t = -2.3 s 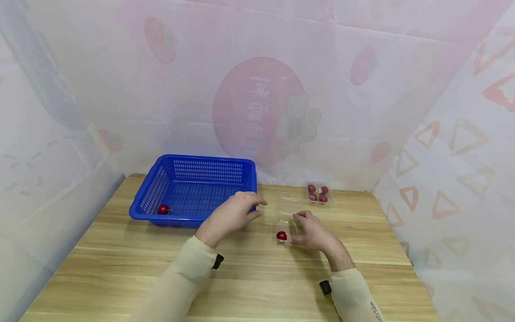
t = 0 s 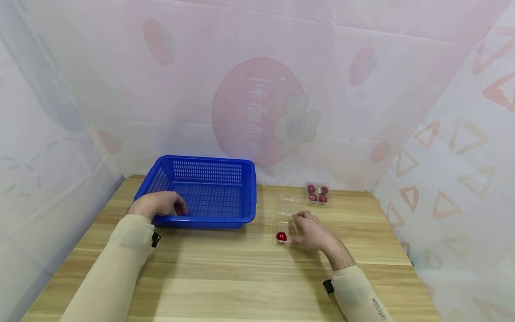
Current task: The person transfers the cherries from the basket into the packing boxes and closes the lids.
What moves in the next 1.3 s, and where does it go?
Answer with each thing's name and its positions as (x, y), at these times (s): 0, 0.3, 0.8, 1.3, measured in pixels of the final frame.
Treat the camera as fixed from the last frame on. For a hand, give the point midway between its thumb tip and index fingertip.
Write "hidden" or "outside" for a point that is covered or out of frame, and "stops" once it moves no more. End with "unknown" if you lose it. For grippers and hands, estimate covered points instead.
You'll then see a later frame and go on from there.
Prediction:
red cherry: hidden hidden (184, 207) (196, 197)
left hand: (174, 216) (174, 217) (181, 214) (195, 201)

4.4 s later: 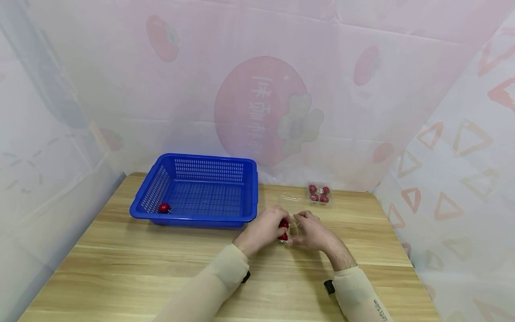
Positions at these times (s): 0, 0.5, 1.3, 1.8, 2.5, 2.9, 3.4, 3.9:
left hand: (281, 225) (282, 227) (280, 221) (271, 209) (234, 199) (213, 195) (190, 192) (173, 195)

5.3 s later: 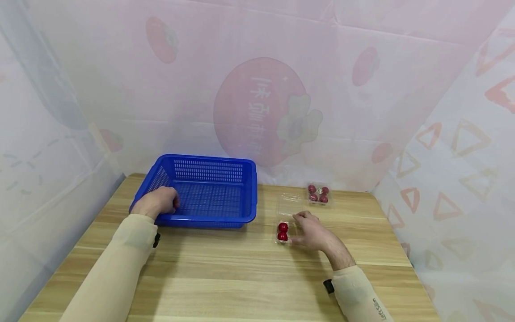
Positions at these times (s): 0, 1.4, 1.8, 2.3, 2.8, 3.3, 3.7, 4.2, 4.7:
red cherry: hidden (190, 210) (191, 209) (203, 202) (218, 199) (231, 199) (242, 201) (260, 207) (275, 215)
left hand: (168, 209) (186, 210) (187, 211) (201, 203) (216, 201) (229, 200) (239, 202) (257, 208) (272, 216)

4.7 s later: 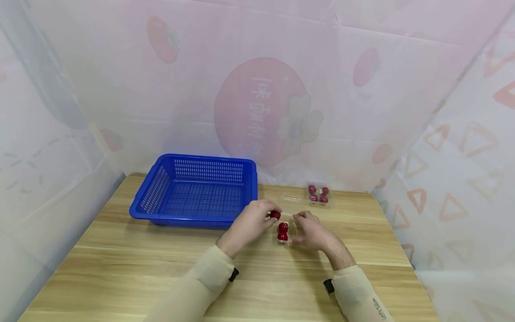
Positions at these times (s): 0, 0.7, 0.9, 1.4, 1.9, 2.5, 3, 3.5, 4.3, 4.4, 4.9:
red cherry: (275, 215) (287, 225) (287, 224) (290, 230) stops
left hand: (272, 216) (284, 225) (284, 225) (286, 228) (280, 220) (257, 204) (231, 197) (204, 195) (174, 200) (172, 201) (168, 209)

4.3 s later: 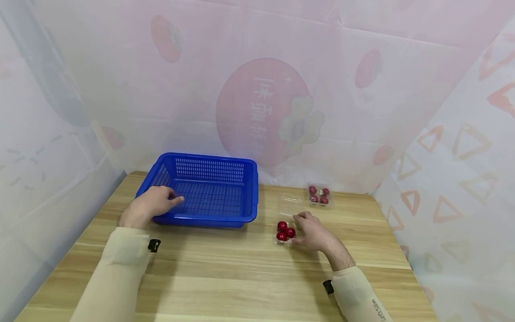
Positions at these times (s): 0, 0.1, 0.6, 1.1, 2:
left hand: (174, 199) (173, 200) (169, 208) (168, 213) (184, 199)

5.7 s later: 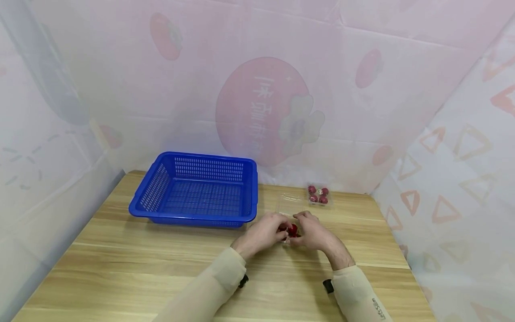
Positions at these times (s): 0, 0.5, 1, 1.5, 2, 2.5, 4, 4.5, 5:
clear plastic hinged packing box: (291, 224) (290, 225) (288, 227) (289, 228) (288, 227) (287, 228) (289, 230) (287, 237) (285, 240)
left hand: (282, 231) (278, 239) (271, 255) (268, 256) (268, 257) (268, 257) (269, 254) (267, 253) (257, 243)
right hand: (284, 228) (284, 228) (282, 233) (292, 212) (290, 203) (288, 201) (293, 207) (282, 222) (279, 235)

